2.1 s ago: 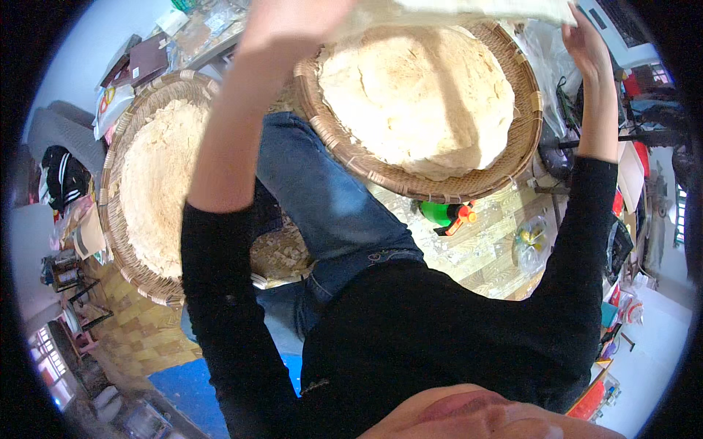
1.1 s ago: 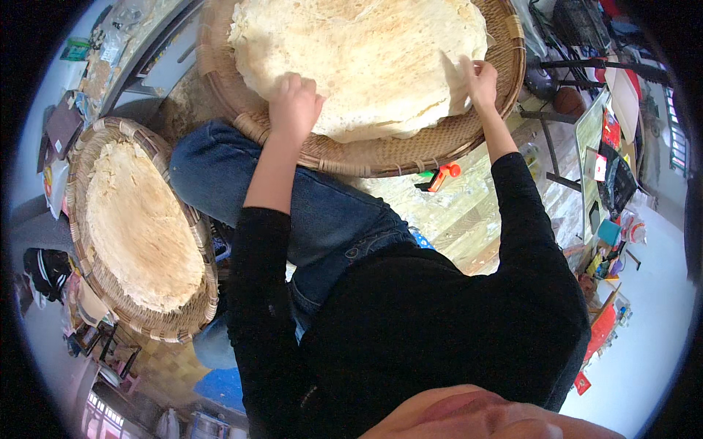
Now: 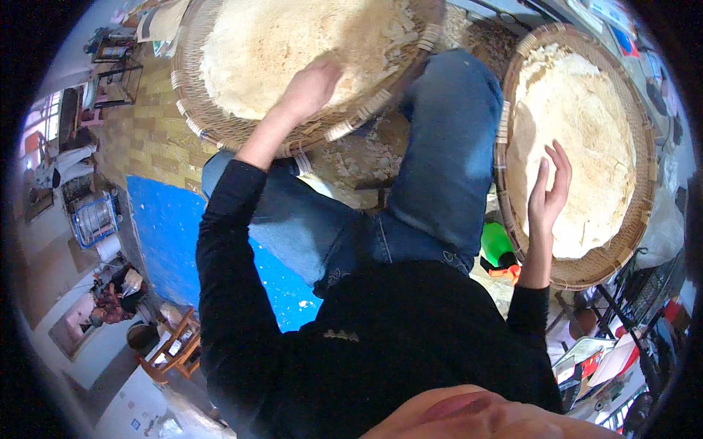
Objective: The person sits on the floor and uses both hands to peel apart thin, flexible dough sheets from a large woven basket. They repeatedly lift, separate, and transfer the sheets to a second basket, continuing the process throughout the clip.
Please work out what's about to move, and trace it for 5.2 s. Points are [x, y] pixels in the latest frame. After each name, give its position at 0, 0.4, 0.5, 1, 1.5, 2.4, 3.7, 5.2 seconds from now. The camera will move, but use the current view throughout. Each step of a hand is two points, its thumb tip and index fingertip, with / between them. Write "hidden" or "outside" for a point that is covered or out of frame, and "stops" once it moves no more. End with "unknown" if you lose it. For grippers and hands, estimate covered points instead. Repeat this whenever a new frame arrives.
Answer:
left hand: [345, 73]/[349, 61] [333, 96]/[328, 88] [331, 94]/[328, 88] [327, 86]/[315, 80] [303, 69]/[303, 75] [289, 64]/[294, 55] [284, 63]/[280, 66] [266, 62]/[268, 55]
right hand: [545, 160]/[548, 147] [370, 71]/[364, 57] [361, 77]/[355, 63] [340, 61]/[341, 59] [322, 54]/[314, 49] [326, 85]/[319, 77] [316, 86]/[312, 78] [300, 92]/[304, 93]

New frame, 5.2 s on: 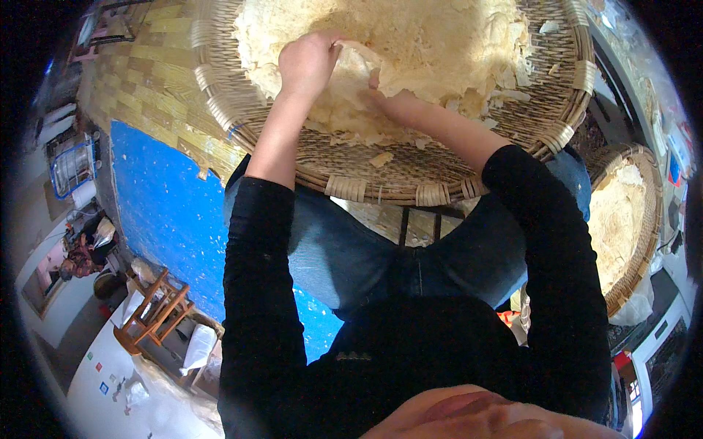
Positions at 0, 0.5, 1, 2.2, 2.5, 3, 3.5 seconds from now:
thin pale dough sheet: [382, 44] [373, 37] [361, 32] [380, 4] [389, 14] [430, 1] [474, 26]
left hand: [341, 47]/[345, 37] [351, 58]/[352, 48] [356, 122]/[354, 111] [341, 57]/[320, 40] [332, 18]/[326, 10] [343, 24]/[308, 6] [402, 32]/[379, 3]
right hand: [364, 93]/[363, 91] [363, 95]/[345, 73] [352, 41]/[346, 22] outside [384, 9]/outside outside [555, 17]/[559, 26]

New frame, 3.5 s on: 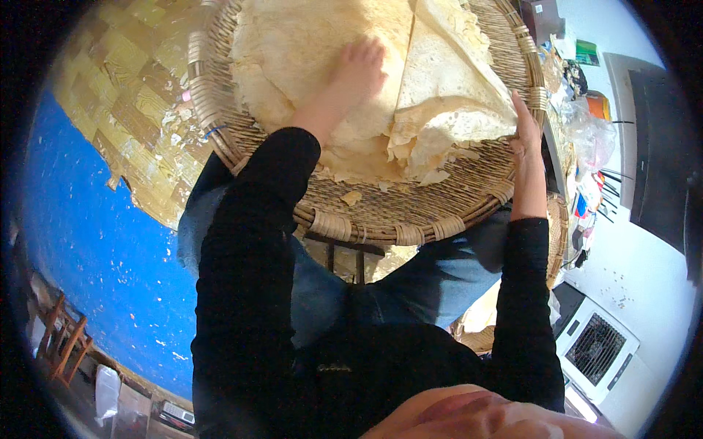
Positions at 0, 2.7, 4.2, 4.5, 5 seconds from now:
thin pale dough sheet: [445, 88] hidden [501, 259] [537, 247] [537, 247]
thin pale dough sheet: [313, 66] [313, 66] [313, 66] [313, 66] [352, 73]

